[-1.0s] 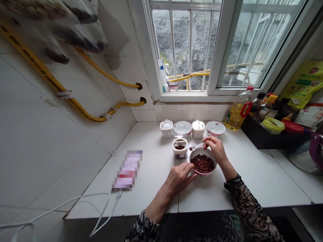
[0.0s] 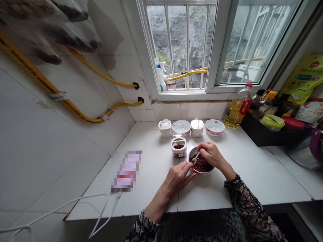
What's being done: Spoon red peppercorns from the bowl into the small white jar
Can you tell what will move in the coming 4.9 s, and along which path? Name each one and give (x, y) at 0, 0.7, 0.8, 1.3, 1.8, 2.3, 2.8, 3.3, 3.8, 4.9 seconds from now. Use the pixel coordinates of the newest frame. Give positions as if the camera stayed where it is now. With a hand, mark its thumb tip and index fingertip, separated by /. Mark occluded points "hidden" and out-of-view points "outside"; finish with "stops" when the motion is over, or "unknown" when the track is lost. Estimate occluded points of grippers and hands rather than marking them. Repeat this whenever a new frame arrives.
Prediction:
small white plastic spoon: (197, 157) (200, 153) (200, 152) (197, 146) (187, 143) (196, 158) (198, 155) (198, 153) (198, 149) (197, 155)
right hand: (201, 150)/(198, 154) (207, 145)/(204, 147) (207, 145)/(204, 147) (204, 140)/(202, 141) (194, 143)/(190, 144) (200, 150)/(197, 154) (204, 148)/(200, 150) (204, 146)/(202, 148) (205, 143)/(202, 144) (202, 150)/(198, 154)

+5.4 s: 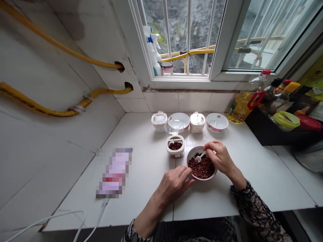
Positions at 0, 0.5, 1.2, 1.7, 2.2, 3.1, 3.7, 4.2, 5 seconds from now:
small white plastic spoon: (201, 156) (198, 157) (200, 156) (192, 139) (199, 147) (200, 155) (200, 153) (200, 153) (197, 144)
right hand: (208, 148)/(203, 153) (205, 151)/(200, 156) (208, 147)/(205, 150) (203, 137)/(199, 138) (209, 142)/(203, 145) (208, 148)/(203, 152) (208, 144)/(205, 147) (208, 145)/(204, 149) (206, 139)/(204, 141)

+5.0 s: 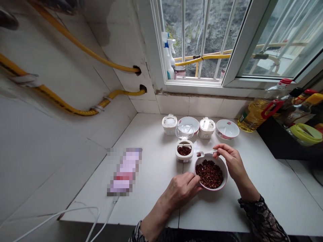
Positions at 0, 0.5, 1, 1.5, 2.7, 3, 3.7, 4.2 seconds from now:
small white plastic spoon: (206, 152) (192, 148) (204, 167) (209, 163) (204, 151) (192, 150) (206, 163) (208, 162)
right hand: (217, 148)/(214, 149) (207, 153)/(199, 152) (211, 160)/(206, 165) (217, 155)/(212, 158) (216, 146)/(212, 147) (205, 154)/(197, 155) (214, 156)/(210, 160) (217, 154)/(213, 156)

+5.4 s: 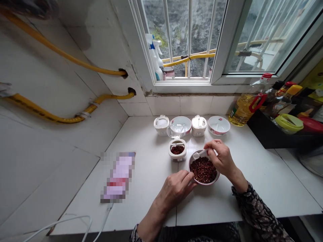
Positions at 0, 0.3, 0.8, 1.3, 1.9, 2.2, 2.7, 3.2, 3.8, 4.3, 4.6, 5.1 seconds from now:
small white plastic spoon: (201, 153) (198, 162) (200, 158) (202, 156) (189, 143) (190, 147) (198, 161) (201, 158) (202, 158) (195, 144) (185, 149) (198, 165)
right hand: (208, 148)/(203, 151) (203, 155)/(199, 160) (208, 150)/(204, 154) (210, 148)/(206, 151) (199, 144)/(194, 144) (203, 150)/(194, 149) (204, 154)/(199, 159) (209, 150)/(205, 152) (209, 149)/(206, 152) (205, 142)/(201, 143) (198, 153)/(188, 153) (204, 156)/(200, 162)

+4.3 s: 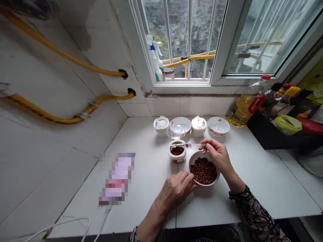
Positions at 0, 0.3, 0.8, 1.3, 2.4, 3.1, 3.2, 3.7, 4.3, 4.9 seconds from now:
small white plastic spoon: (195, 145) (185, 149) (198, 166) (203, 160) (203, 158) (199, 152) (196, 147) (193, 147) (200, 161) (201, 159)
right hand: (205, 143)/(201, 143) (198, 153)/(188, 154) (204, 157)/(200, 163) (210, 150)/(206, 153) (210, 150)/(206, 153) (208, 145)/(205, 147) (206, 143)/(203, 144) (205, 148)/(198, 148) (207, 153)/(203, 158) (208, 151)/(205, 153)

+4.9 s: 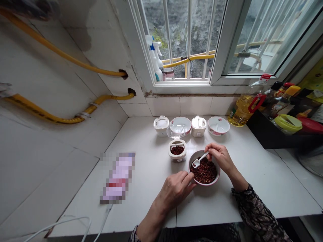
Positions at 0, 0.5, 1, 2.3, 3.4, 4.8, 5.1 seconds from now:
small white plastic spoon: (201, 159) (194, 143) (202, 152) (202, 162) (191, 144) (201, 159) (196, 148)
right hand: (208, 150)/(205, 153) (204, 143)/(200, 143) (210, 147)/(205, 150) (209, 153)/(205, 157) (202, 144)/(197, 143) (209, 152)/(205, 154) (205, 144)/(202, 146)

